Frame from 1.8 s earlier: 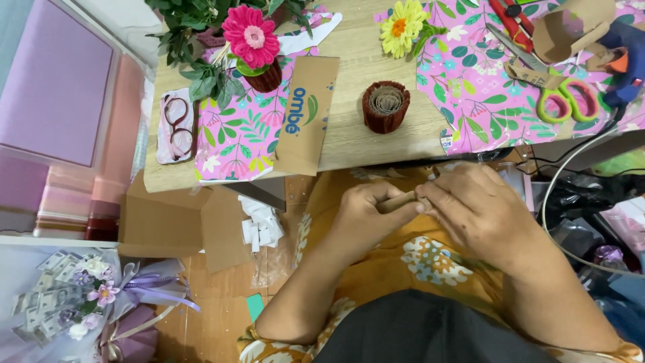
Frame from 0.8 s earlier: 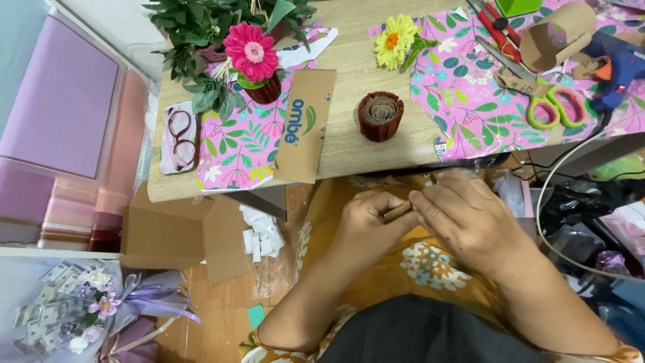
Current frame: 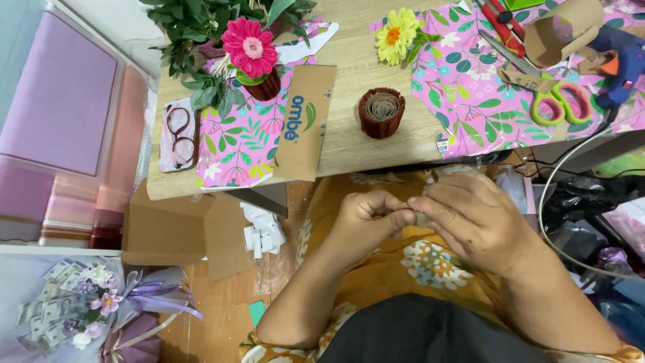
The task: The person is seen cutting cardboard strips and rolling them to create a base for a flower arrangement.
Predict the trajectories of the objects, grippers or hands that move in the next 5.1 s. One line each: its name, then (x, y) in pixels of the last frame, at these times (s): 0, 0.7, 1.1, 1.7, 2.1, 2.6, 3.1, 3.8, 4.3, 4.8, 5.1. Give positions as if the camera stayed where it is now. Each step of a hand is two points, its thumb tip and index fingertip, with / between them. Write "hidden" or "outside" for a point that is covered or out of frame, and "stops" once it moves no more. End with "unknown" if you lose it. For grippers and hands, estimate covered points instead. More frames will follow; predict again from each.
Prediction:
small rolled cardboard strip: (411, 210) (421, 187) (421, 114) (404, 115) (406, 121) (405, 118) (407, 119) (405, 126) (409, 127) stops
brown pot with coiled cardboard filling: (382, 112) (382, 112) (382, 112) (379, 95) (379, 91) (381, 96) (383, 98) (387, 97) (391, 98) stops
left hand: (413, 218)/(407, 219) (399, 187)/(410, 166) (403, 154)/(368, 110) (407, 141)/(374, 104) (411, 140)/(378, 101) (410, 143)/(388, 108) (411, 143)/(389, 111) (408, 140)/(392, 110) (412, 143)/(393, 110) (416, 145)/(392, 120) (411, 148)/(392, 120)
right hand: (423, 212)/(408, 196) (421, 194)/(410, 172) (430, 121)/(426, 107) (407, 113)/(404, 103) (410, 117)/(406, 112) (407, 112)/(405, 102) (407, 116)/(408, 107) (400, 122)/(402, 116) (412, 129)/(408, 116) (418, 138)/(411, 124) (415, 135)/(410, 116)

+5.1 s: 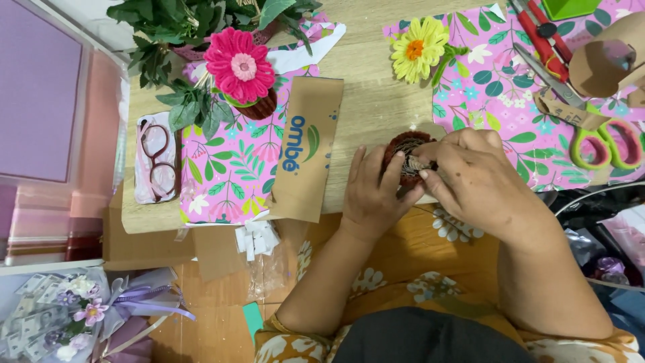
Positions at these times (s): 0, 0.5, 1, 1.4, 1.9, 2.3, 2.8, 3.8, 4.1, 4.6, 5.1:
small rolled cardboard strip: (418, 163) (435, 152) (422, 158) (414, 161) (411, 163) (427, 170) (435, 176) (458, 147) stops
yellow pipe-cleaner flower: (418, 49) (418, 49) (418, 49) (418, 49) (418, 49) (418, 49) (418, 49) (418, 49) (418, 50) (547, 99) (457, 126)
left hand: (419, 181)/(399, 154) (427, 177)/(403, 155) (425, 178)/(403, 161) (423, 175)/(403, 157) (427, 178)/(401, 157) (420, 174)/(399, 151) (417, 177)/(402, 155) (424, 177)/(404, 157) (423, 178)/(409, 160) (421, 183)/(410, 169) (425, 182)/(412, 170)
right hand: (427, 176)/(421, 156) (443, 161)/(447, 146) (424, 166)/(419, 150) (419, 162)/(413, 148) (414, 156)/(415, 153) (421, 174)/(417, 150) (423, 174)/(421, 160) (462, 93)/(463, 69) (445, 80)/(449, 38) (477, 125)/(476, 110) (440, 164)/(447, 136)

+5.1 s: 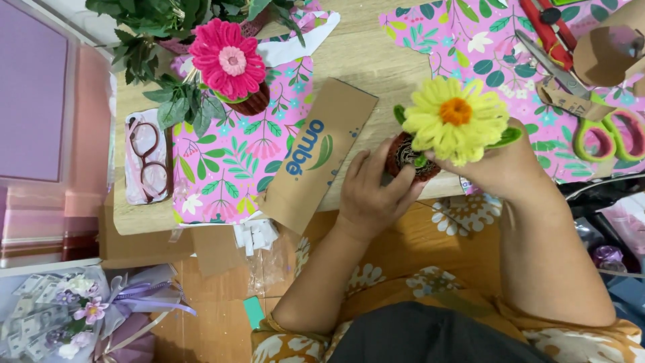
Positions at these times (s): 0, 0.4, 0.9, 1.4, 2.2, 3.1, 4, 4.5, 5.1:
brown pot with coiled cardboard filling: (411, 158) (404, 166) (415, 152) (414, 151) hidden (412, 153) hidden hidden (395, 118)
yellow pipe-cleaner flower: (456, 119) (431, 133) (514, 98) (483, 153) (407, 138) (407, 115) (391, 132) (395, 140) (399, 148)
left hand: (422, 178)/(408, 166) (419, 176)/(408, 170) (429, 188)/(409, 159) (412, 153)/(406, 146) (414, 162)/(388, 135) (398, 133)/(377, 98) (385, 145)/(340, 117) (402, 150)/(349, 120) (403, 152)/(344, 124)
right hand: (437, 158)/(445, 129) (440, 155)/(449, 142) (459, 120)/(489, 90) (453, 118)/(480, 113) (415, 145)/(429, 135) (437, 134)/(445, 123) (422, 145)/(431, 121) (435, 144)/(442, 93) (429, 130)/(422, 120)

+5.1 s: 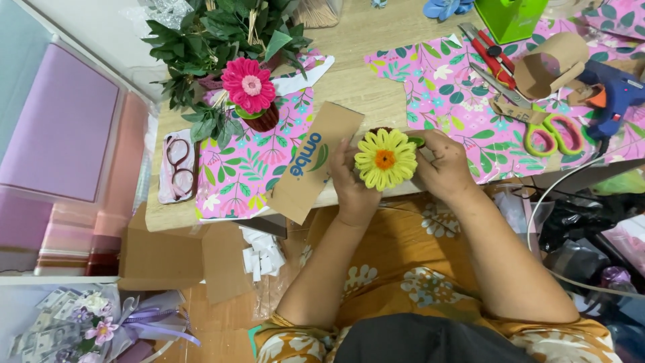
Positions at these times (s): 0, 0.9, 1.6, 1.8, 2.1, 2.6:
brown pot with coiled cardboard filling: (381, 136) (354, 161) (219, 148) (222, 137) (222, 124) (224, 110)
yellow pipe-cleaner flower: (385, 159) (328, 134) (184, 135) (196, 123) (205, 108) (198, 88)
left hand: (390, 165)/(340, 140) (355, 164)/(275, 133) (224, 153)/(157, 146) (230, 140)/(163, 134) (234, 124)/(171, 116) (229, 113)/(174, 108)
right hand: (409, 146)/(403, 138) (404, 165)/(424, 115) (407, 160)/(416, 116) (405, 160)/(415, 118) stops

